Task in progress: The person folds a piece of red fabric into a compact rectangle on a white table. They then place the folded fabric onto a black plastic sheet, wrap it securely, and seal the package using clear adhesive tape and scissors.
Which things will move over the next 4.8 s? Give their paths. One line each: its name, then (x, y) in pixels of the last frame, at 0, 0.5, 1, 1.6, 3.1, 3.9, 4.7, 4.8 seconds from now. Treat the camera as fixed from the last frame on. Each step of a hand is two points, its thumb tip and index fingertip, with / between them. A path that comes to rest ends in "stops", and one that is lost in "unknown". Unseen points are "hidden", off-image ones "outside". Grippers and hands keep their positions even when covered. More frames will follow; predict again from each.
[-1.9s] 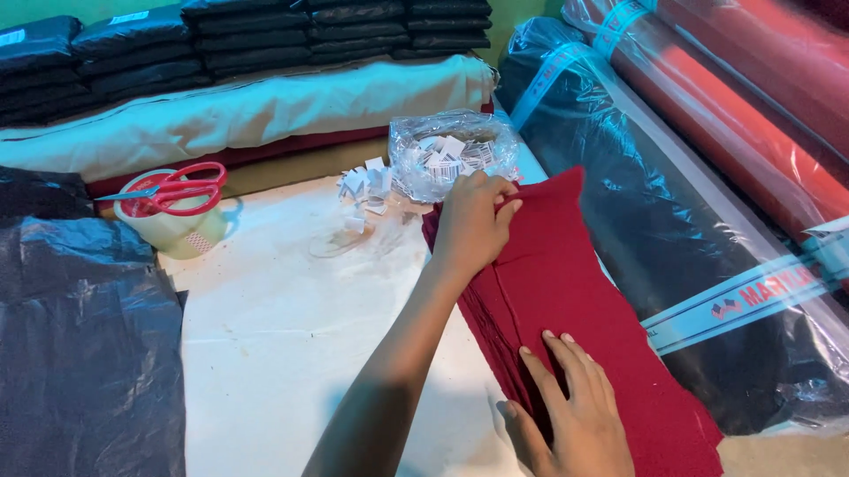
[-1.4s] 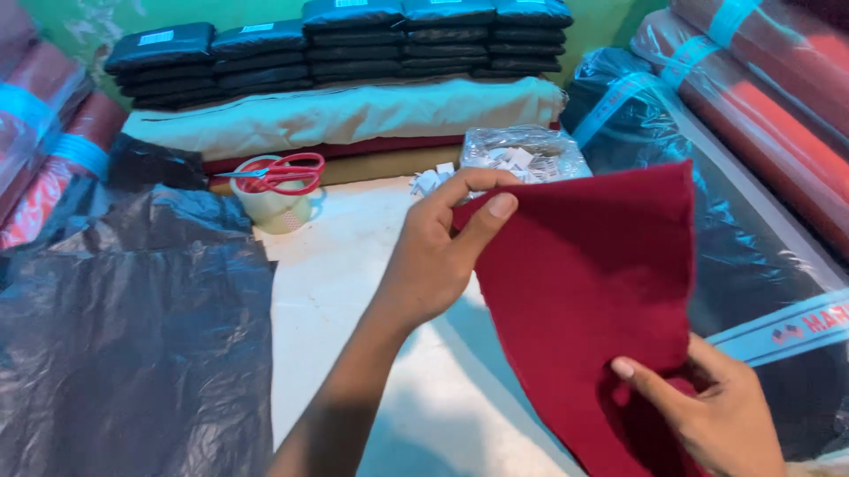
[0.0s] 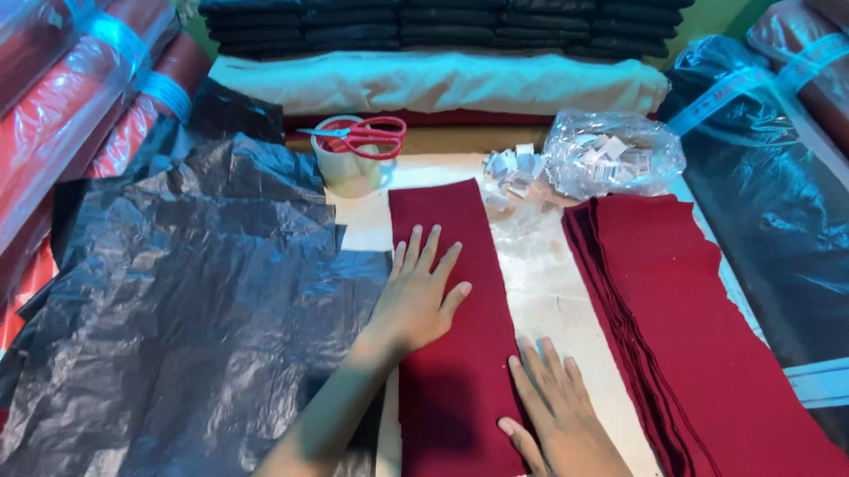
black plastic sheet: (245, 371) (227, 371) (207, 366) stops
left hand: (468, 284)/(457, 242) (331, 367)/(309, 313) (387, 359)/(374, 297) (559, 340)/(548, 305) (561, 315)/(563, 301) (560, 305)/(562, 306) (562, 316)/(570, 323) (562, 311)/(571, 322)
right hand: (503, 422)/(511, 358) (517, 371)/(513, 334) (564, 304)/(577, 316) (570, 307)/(573, 302) (604, 282)/(592, 285) (621, 278)/(615, 280) (629, 278)/(621, 282) (630, 277)/(622, 280)

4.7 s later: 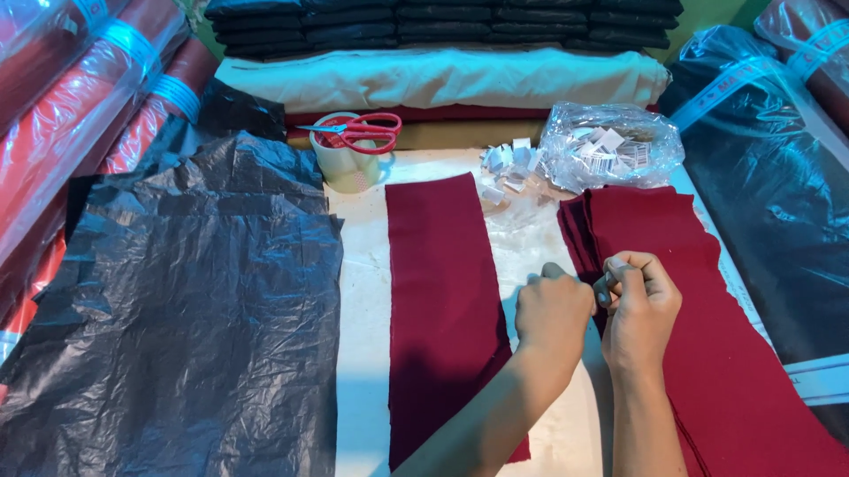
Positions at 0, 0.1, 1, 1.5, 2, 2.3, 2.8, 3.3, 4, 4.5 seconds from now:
small clear tape scrap: hidden hidden hidden hidden (570, 306) (555, 278) (523, 270) (497, 259) (521, 191) hidden
left hand: (552, 303)/(559, 310) (552, 298)/(560, 309) (561, 292)/(548, 292) (555, 303)/(548, 304) (556, 310)/(558, 306) (538, 267)/(547, 267) (514, 271)/(510, 252) (494, 262)/(503, 251) (474, 241)/(482, 232) (445, 240)/(457, 236)
right hand: (614, 263)/(606, 267) (614, 262)/(607, 265) (620, 259)/(613, 262) (618, 259)/(610, 263) (618, 258)/(611, 261) (573, 268)/(571, 255) (531, 275)/(526, 269) (507, 266)/(506, 253) (526, 192)/(523, 185) (508, 210)/(502, 197)

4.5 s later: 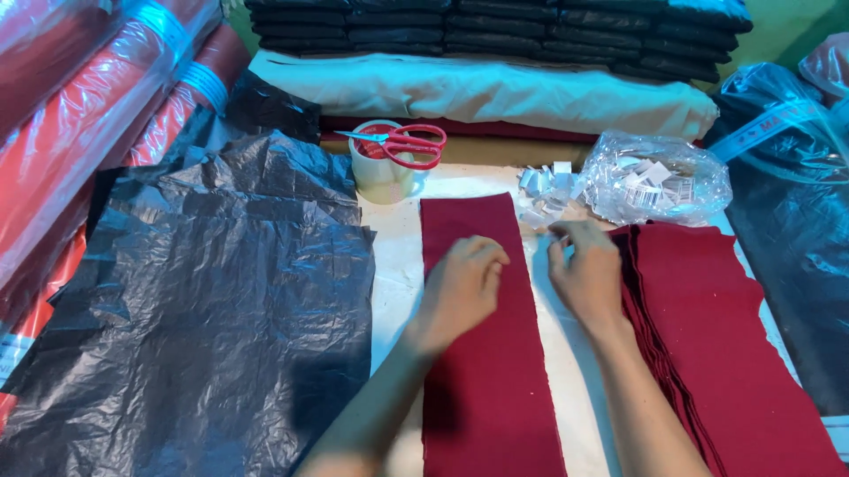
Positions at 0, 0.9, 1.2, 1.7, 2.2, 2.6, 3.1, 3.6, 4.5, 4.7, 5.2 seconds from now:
red fabric strip: (483, 344) (483, 355) (484, 356) (485, 357) (483, 353) (483, 364) (484, 382) (485, 382) (486, 387) stops
left hand: (491, 270)/(505, 267) (434, 263)/(455, 253) (445, 276)/(463, 252) (459, 256)/(442, 229) (460, 258)/(456, 241) (444, 275)/(455, 258) (425, 284)/(445, 267) (441, 283)/(466, 262) (455, 323)/(459, 278) (450, 324)/(450, 298) (451, 335)/(450, 301)
right hand: (555, 241)/(549, 228) (518, 261)/(503, 244) (514, 273)/(501, 253) (482, 268)/(486, 241) (491, 265)/(533, 206) (507, 277)/(518, 234) (530, 288)/(515, 264) (539, 279)/(512, 266) (512, 321)/(510, 272) (524, 323)/(523, 291) (529, 324)/(520, 297)

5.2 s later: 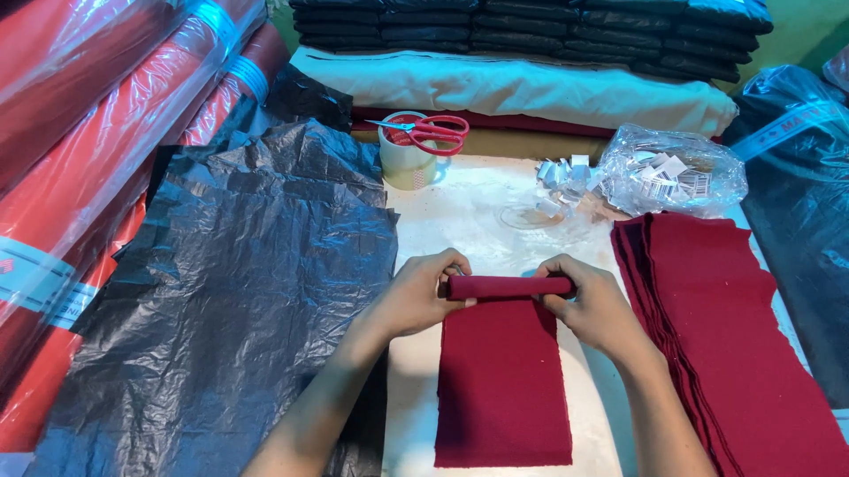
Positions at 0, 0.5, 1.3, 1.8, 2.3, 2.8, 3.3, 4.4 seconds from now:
red fabric strip: (503, 364) (508, 361) (508, 364) (505, 376) (506, 375) (503, 378) (504, 382) (512, 413)
left hand: (470, 308)/(470, 276) (512, 451)/(512, 431) (523, 448)/(504, 432) (459, 304)/(452, 302) (507, 319)/(498, 283) (477, 350)/(472, 292) (466, 348)/(467, 315) (516, 395)/(516, 347)
right hand: (544, 303)/(536, 277) (533, 289)/(533, 281) (534, 293)/(535, 285) (554, 319)/(537, 306) (512, 330)/(512, 289) (535, 351)/(537, 294) (541, 362)/(542, 324) (524, 392)/(520, 334)

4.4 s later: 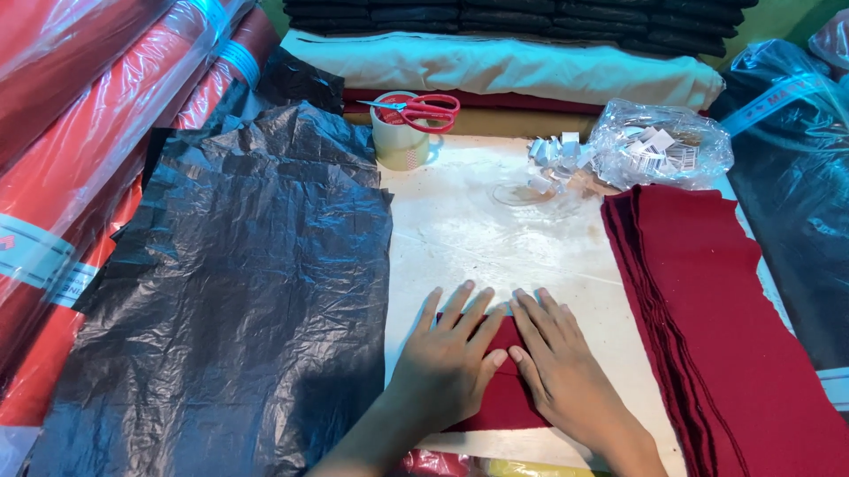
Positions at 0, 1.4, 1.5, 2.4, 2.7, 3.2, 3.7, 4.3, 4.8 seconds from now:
red fabric strip: (501, 374) (506, 412) (503, 417) (593, 240) (594, 247) (584, 241) stops
black plastic sheet: (259, 321) (259, 321) (259, 321) (259, 321) (259, 321) (259, 321) (307, 327) (427, 323) (433, 321)
left hand: (505, 356)/(504, 310) (475, 414)/(473, 392) (481, 420)/(467, 379) (586, 205)/(576, 193) (605, 219)/(611, 200) (521, 280)/(530, 252) (410, 337)/(383, 292) (441, 334)/(426, 285) (464, 335)/(444, 290)
right hand: (513, 354)/(509, 301) (540, 427)/(554, 422) (535, 428)/(543, 397) (595, 272)/(602, 243) (576, 287)/(584, 259) (543, 306)/(558, 260) (441, 338)/(442, 305) (531, 336)/(527, 303) (571, 260)/(613, 241)

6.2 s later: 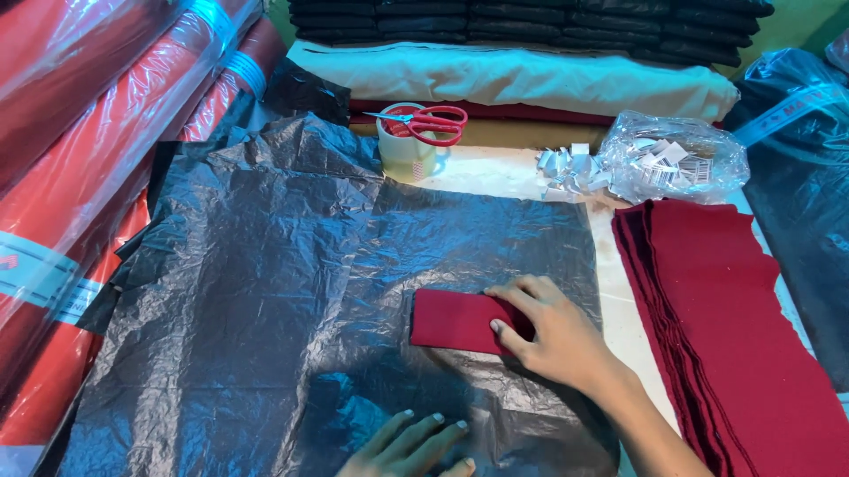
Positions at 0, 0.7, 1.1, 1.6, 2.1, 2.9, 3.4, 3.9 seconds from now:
black plastic sheet: (471, 331) (475, 289) (472, 274) (477, 268) (464, 264) (471, 255) stops
left hand: outside/(478, 454) (478, 260)/(445, 256) (437, 235)/(430, 221) (451, 238)/(447, 225) (458, 300)/(458, 271) (467, 273)/(458, 247) (472, 271)/(467, 244) (473, 297)/(469, 252)
right hand: (493, 326)/(489, 290) (585, 342)/(570, 309) (578, 284)/(563, 267) (460, 321)/(465, 274) (462, 314)/(458, 274) (480, 288)/(474, 258) (473, 298)/(476, 264) (474, 312)/(482, 260)

